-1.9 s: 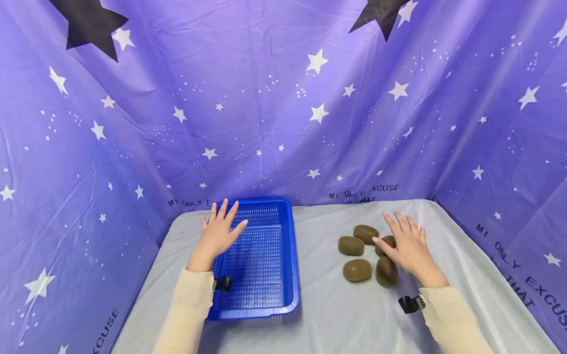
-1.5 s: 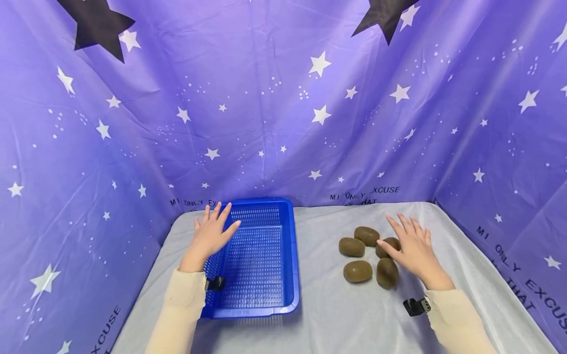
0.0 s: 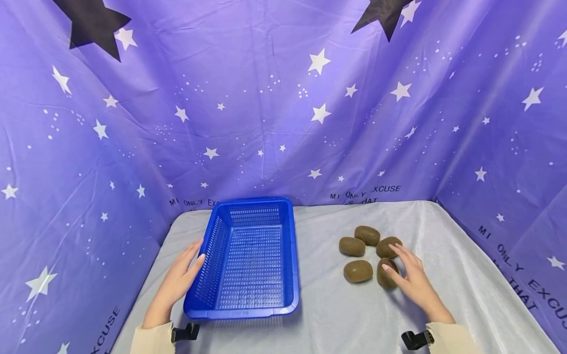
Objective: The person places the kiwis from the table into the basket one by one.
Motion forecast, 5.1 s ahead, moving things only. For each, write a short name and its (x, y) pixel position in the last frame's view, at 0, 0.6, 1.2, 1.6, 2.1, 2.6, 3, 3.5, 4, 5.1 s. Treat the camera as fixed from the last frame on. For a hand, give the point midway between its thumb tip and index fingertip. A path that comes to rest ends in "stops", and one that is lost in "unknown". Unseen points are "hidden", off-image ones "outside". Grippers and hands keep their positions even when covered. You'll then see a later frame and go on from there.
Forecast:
brown kiwi: (386, 274) (386, 274) (386, 274) (389, 272) (389, 272) (390, 274) (390, 270) (384, 263) (369, 260) (330, 255)
left hand: (205, 249) (202, 256) (202, 261) (201, 263) stops
right hand: (394, 257) (396, 263) (392, 267) (391, 270) (391, 270) (393, 272) (393, 267) (387, 260) (371, 258) (332, 254)

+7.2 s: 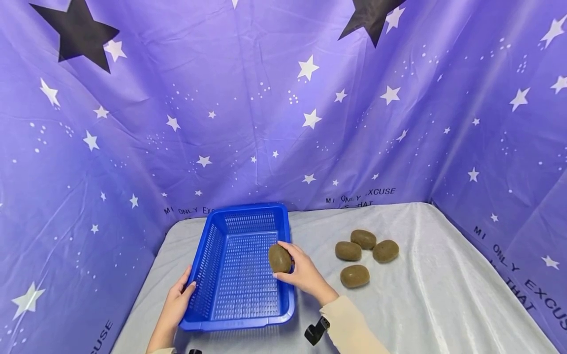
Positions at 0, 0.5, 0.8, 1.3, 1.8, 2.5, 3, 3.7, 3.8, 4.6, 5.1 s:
brown kiwi: (280, 260) (274, 273) (228, 281) stops
brown kiwi: (354, 276) (354, 276) (354, 276) (354, 276) (354, 276) (354, 276) (353, 277) (353, 278) (353, 278) (351, 271) (341, 266)
right hand: (279, 259) (281, 259) (284, 260) (308, 258) (333, 257) (352, 263) (354, 270) (354, 273) (354, 273) (352, 266) (341, 262)

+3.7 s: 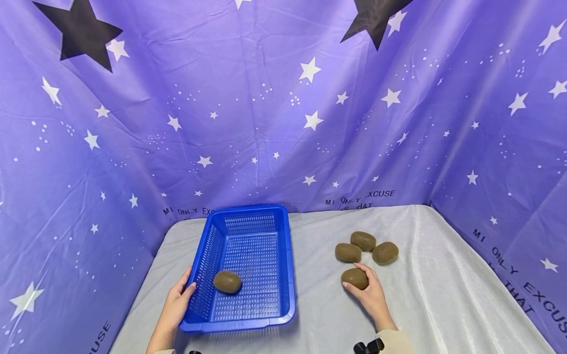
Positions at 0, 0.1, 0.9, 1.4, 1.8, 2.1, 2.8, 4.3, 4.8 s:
brown kiwi: (354, 279) (354, 279) (352, 272) (342, 267) (332, 263) (325, 261) (308, 255) (279, 269) (246, 303)
right hand: (354, 275) (354, 275) (352, 268) (341, 264) (331, 261) (324, 260) (305, 254) (273, 271) (283, 266)

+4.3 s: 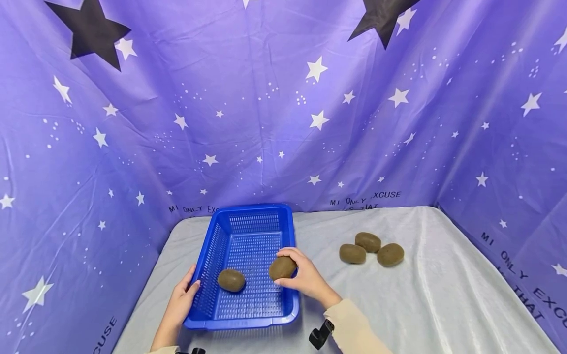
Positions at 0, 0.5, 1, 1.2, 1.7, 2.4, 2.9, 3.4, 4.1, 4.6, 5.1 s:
brown kiwi: (283, 268) (249, 302) stops
brown kiwi: (353, 254) (353, 254) (353, 254) (353, 254) (353, 254) (353, 254) (353, 253) (353, 253) (352, 255) (341, 256) (332, 255)
right hand: (277, 271) (287, 266) (318, 260) (331, 255) (360, 251) (362, 253) (358, 253) (358, 253) (357, 256) (346, 257) (337, 256)

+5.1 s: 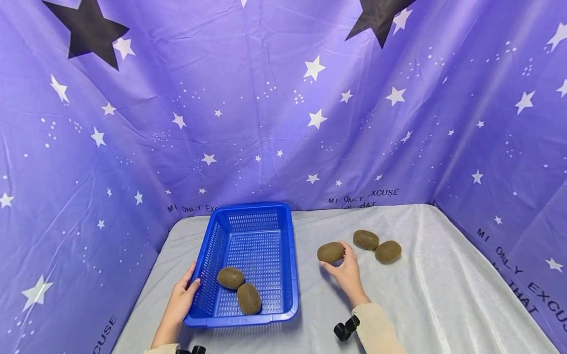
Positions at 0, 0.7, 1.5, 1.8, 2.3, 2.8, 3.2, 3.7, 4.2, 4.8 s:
brown kiwi: (330, 253) (319, 249) (303, 252) (299, 253) (290, 255) (283, 257) (281, 260) (251, 232) stops
right hand: (336, 253) (322, 251) (305, 252) (301, 253) (293, 256) (284, 260) (284, 261) (297, 258) (331, 259) (379, 247)

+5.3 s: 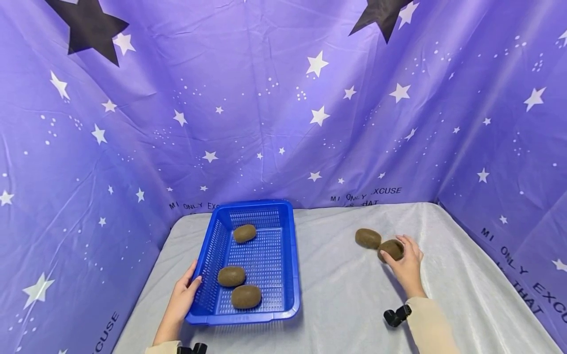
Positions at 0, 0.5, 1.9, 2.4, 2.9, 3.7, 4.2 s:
brown kiwi: (391, 251) (391, 251) (392, 252) (392, 256) (385, 256) (357, 258) (343, 254)
right hand: (396, 246) (404, 248) (399, 254) (399, 257) (391, 258) (362, 259) (349, 255)

